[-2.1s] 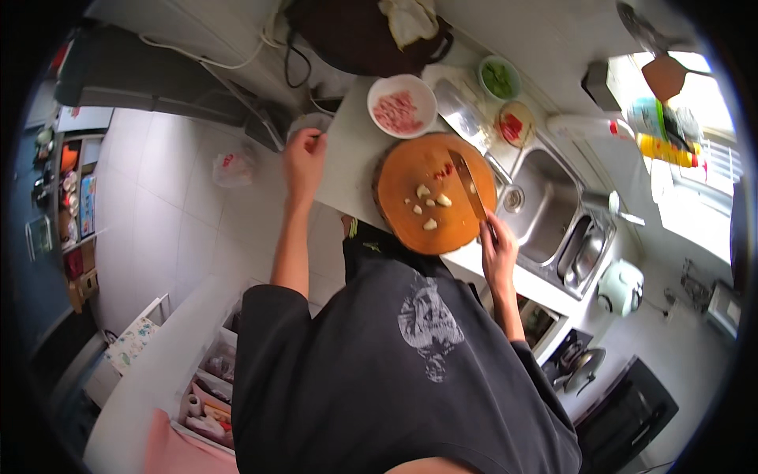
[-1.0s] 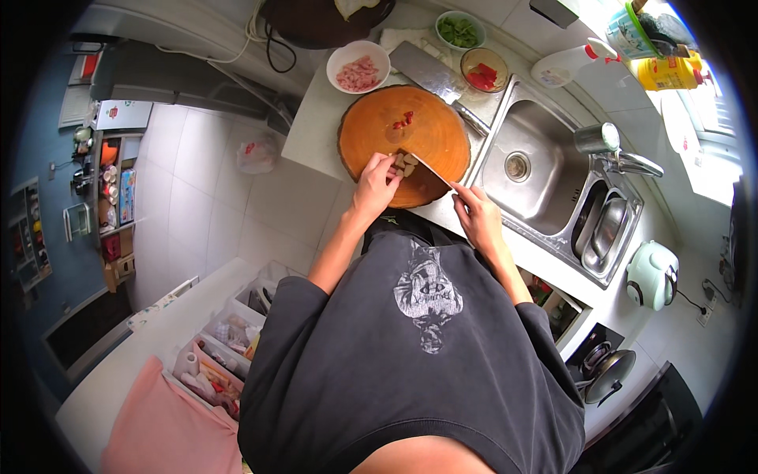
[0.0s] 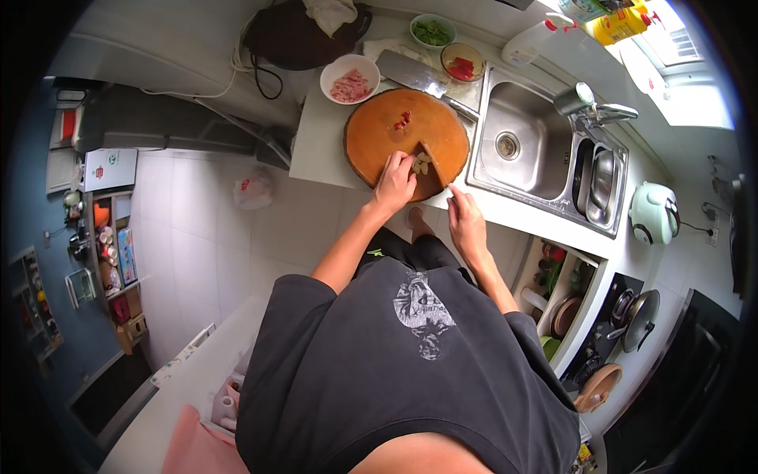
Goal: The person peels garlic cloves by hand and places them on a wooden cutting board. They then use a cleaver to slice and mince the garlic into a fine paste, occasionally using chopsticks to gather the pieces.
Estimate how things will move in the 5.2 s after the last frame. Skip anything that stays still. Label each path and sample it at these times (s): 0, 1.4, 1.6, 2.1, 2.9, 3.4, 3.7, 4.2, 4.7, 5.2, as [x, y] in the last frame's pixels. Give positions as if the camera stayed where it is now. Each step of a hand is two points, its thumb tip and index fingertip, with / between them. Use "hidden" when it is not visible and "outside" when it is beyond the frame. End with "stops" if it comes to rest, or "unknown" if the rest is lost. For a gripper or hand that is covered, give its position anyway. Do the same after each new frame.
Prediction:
small steel cleaver: [436, 169] [430, 171] [428, 171] [428, 172] [427, 166] [429, 161] [419, 158] [426, 180] stops
left hand: [414, 176]/[412, 157] [443, 163]/[437, 166] [441, 166]/[436, 168] [443, 171]/[436, 170] [450, 163]/[440, 170] [434, 129]/[429, 144] [414, 170]/[401, 155] [416, 187]/[404, 180] [414, 185]/[403, 183] [409, 184]/[399, 182]
right hand: [449, 202]/[451, 187] [451, 200]/[438, 182] [446, 201]/[436, 182] [442, 201]/[432, 183] [443, 195]/[447, 189] [443, 184]/[435, 164] [449, 168]/[440, 158] [453, 181]/[448, 174] [454, 181]/[455, 176] [447, 178]/[451, 173]

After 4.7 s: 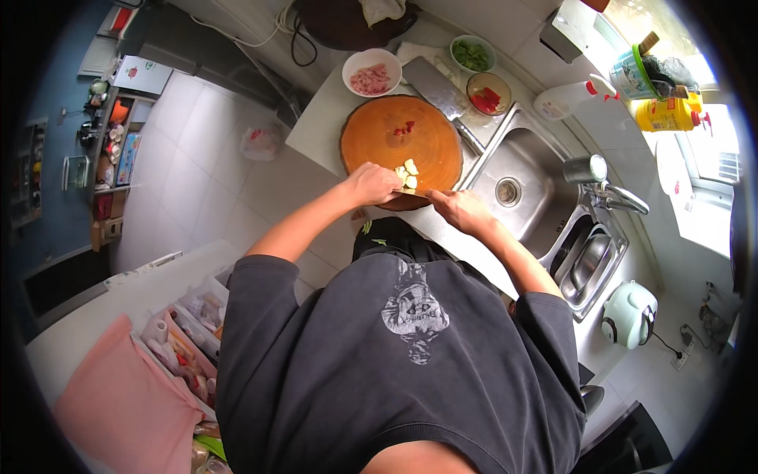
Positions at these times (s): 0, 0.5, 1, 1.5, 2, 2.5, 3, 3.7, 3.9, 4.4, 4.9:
small steel cleaver: [411, 194] [407, 191] [412, 189] [419, 190] [405, 184] [417, 187] [417, 183] [415, 178] [404, 175] [415, 173] [415, 177]
left hand: [396, 193]/[386, 188] [391, 191]/[383, 185] [395, 187]/[387, 183] [402, 185]/[393, 181] [392, 184]/[386, 180] [397, 185]/[392, 184] [395, 184]/[390, 181] [392, 183]/[385, 180] [389, 179]/[381, 176] [395, 177]/[398, 169] [402, 178]/[402, 173]
right hand: [435, 204]/[437, 199] [428, 199]/[434, 195] [435, 198]/[439, 193] [438, 199]/[441, 194] [430, 191]/[434, 189] [438, 190]/[438, 184] [438, 185]/[437, 181] [436, 179]/[429, 170] [429, 177]/[432, 176] [441, 183]/[434, 175] [438, 186]/[440, 182]

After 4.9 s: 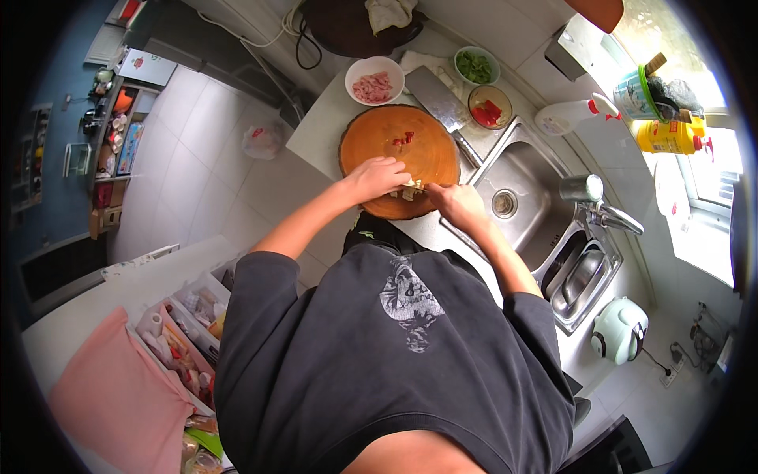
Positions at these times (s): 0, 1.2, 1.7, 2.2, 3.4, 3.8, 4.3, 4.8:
small steel cleaver: [412, 187] [407, 205] [421, 201] [408, 185] [419, 193] [408, 186] stops
left hand: [399, 187]/[399, 182] [394, 201]/[393, 200] [404, 196]/[404, 193] [396, 193]/[394, 190] [403, 194]/[401, 190] [394, 193]/[391, 188] [394, 183]/[393, 180] [396, 188]/[392, 181]
right hand: [434, 197]/[436, 193] [426, 211]/[428, 209] [435, 207]/[433, 199] [431, 188]/[430, 184] [439, 201]/[438, 197] [430, 189]/[429, 187] [431, 191]/[430, 189] [430, 194]/[432, 194]

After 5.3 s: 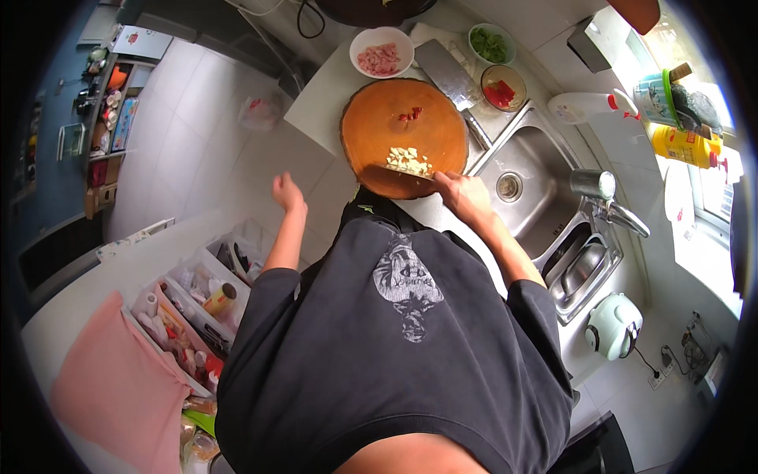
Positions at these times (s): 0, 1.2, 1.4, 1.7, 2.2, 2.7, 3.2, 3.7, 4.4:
small steel cleaver: [410, 175] [418, 148] [423, 150] [415, 147] [429, 126] [417, 135] [415, 135] [428, 128] [464, 125]
left hand: [285, 172]/[285, 184] [328, 246]/[332, 247] [328, 250]/[333, 253] [332, 296]/[336, 297] [338, 333]/[341, 332] [331, 327]/[332, 324] [331, 326]/[333, 324] [333, 322]/[336, 321] [362, 289]/[359, 289]
right hand: [442, 186]/[442, 182] [444, 164]/[452, 165] [442, 167]/[452, 167] [434, 164]/[446, 162] [445, 143]/[453, 139] [437, 154]/[448, 150] [434, 154]/[443, 151] [447, 147]/[456, 142] [478, 156]/[488, 151]

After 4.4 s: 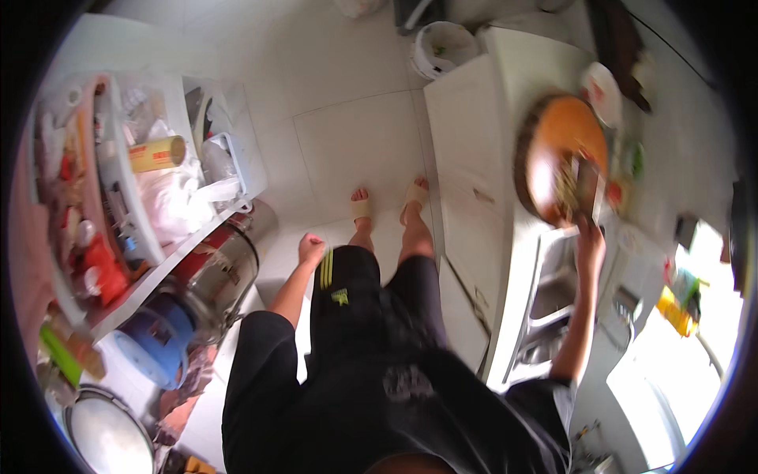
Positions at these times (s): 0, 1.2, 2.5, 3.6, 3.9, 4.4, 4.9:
small steel cleaver: [586, 190] [612, 220] [592, 210] [608, 201] [596, 209] [595, 275] hidden
left hand: [324, 242]/[320, 240] [412, 148]/[410, 149] [460, 156]/[460, 150] [324, 208]/[319, 209] [334, 194]/[327, 190] [393, 162]/[401, 155] [444, 297]/[446, 289]
right hand: [581, 220]/[582, 221] [592, 245]/[593, 248] [550, 209]/[550, 209] [570, 204]/[571, 205] [552, 215]/[569, 199] [507, 329]/[527, 334] outside

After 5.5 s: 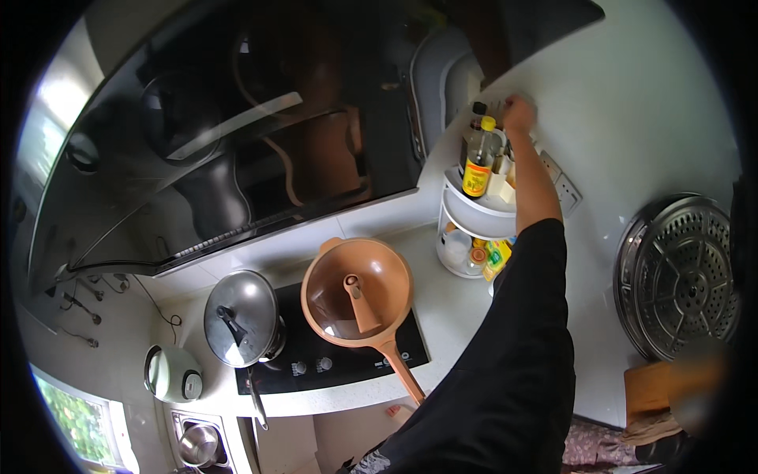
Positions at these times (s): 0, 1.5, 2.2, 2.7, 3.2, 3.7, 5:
left hand: [305, 457]/[305, 458] outside outside outside outside outside outside
right hand: [505, 101]/[505, 97] outside outside outside outside outside outside

